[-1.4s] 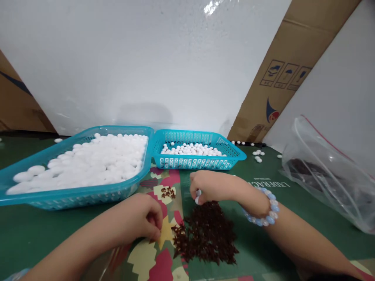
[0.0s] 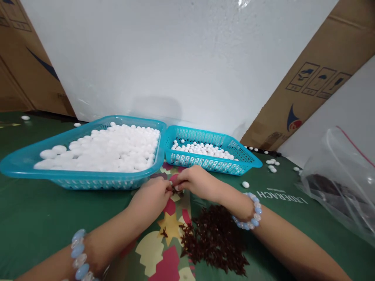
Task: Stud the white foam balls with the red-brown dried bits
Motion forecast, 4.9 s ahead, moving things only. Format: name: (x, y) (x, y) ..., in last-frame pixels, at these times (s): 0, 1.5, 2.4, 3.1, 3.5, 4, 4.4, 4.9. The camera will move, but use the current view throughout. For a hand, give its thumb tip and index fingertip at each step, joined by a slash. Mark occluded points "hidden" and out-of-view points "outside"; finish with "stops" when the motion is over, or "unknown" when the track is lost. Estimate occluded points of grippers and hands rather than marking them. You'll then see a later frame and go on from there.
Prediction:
white foam ball: hidden hidden (186, 168) (189, 181) (198, 184) (202, 195) (207, 202) (211, 213)
left hand: (169, 189)/(171, 196) (173, 190)/(168, 199) (183, 191)/(177, 176) (193, 181)/(192, 178) (194, 188)/(192, 176) (198, 195)/(178, 174) (201, 202)/(187, 178) (203, 207)/(195, 174)
right hand: (177, 188)/(173, 192) (176, 189)/(172, 191) (187, 171)/(183, 166) (213, 196)/(207, 186) (197, 195)/(197, 187) (204, 201)/(211, 209) (215, 205)/(216, 216) (210, 210)/(223, 222)

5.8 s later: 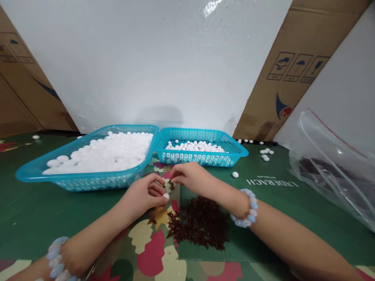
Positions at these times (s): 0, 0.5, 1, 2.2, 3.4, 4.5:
white foam ball: hidden (199, 178) hidden (160, 207) (158, 219) hidden
left hand: (170, 198)/(164, 187) (171, 199)/(166, 186) (172, 200)/(169, 191) (154, 208)/(151, 210) (140, 219)/(140, 215) unknown
right hand: (174, 182)/(170, 181) (203, 187)/(193, 181) (196, 178)/(196, 181) (163, 210)/(154, 208) (159, 219)/(158, 225) unknown

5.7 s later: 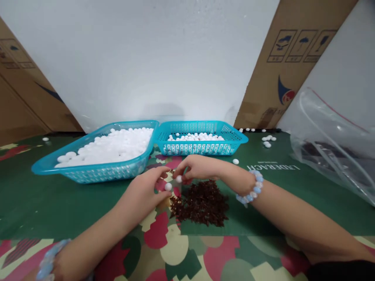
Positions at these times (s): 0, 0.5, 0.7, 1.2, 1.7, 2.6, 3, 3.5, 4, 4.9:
white foam ball: (179, 179) (174, 183) (174, 183) (176, 185) (175, 184) (173, 187) (174, 186) (174, 178) (163, 166) (155, 174)
red-brown dried bit: hidden hidden hidden hidden hidden hidden hidden hidden (158, 174) (149, 182)
left hand: (171, 189)/(172, 172) (172, 190)/(174, 175) (172, 192)/(174, 176) (173, 192)/(174, 176) (173, 191)/(174, 177) (168, 194)/(169, 175) (168, 196)/(170, 175) (172, 195)/(169, 171) (156, 176)/(150, 169) (142, 185)/(128, 182)
right hand: (180, 181)/(171, 183) (177, 183)/(170, 184) (175, 183)/(169, 184) (175, 187)/(171, 186) (175, 184)/(172, 186) (176, 187)/(167, 186) (180, 184)/(167, 184) (174, 181)/(164, 181) (162, 169)/(158, 164) (154, 177)/(150, 172)

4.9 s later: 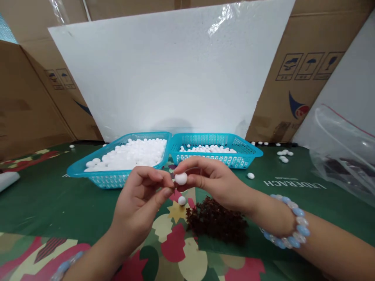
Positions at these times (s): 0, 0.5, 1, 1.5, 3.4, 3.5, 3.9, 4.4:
white foam ball: (181, 178) (179, 182) (180, 186) (177, 197) (177, 198) (176, 202) (178, 197) (180, 187)
red-brown dried bit: (175, 186) (174, 188) (174, 194) (170, 198) hidden hidden hidden (175, 186)
left hand: (167, 188)/(157, 184) (171, 190)/(162, 183) (170, 196)/(159, 192) (168, 197)/(156, 198) unknown
right hand: (179, 181)/(179, 175) (177, 185)/(176, 179) (178, 187)/(178, 184) (177, 194)/(174, 200) (182, 195)/(177, 215) (185, 197)/(176, 216) (179, 198)/(172, 206) (180, 188)/(180, 194)

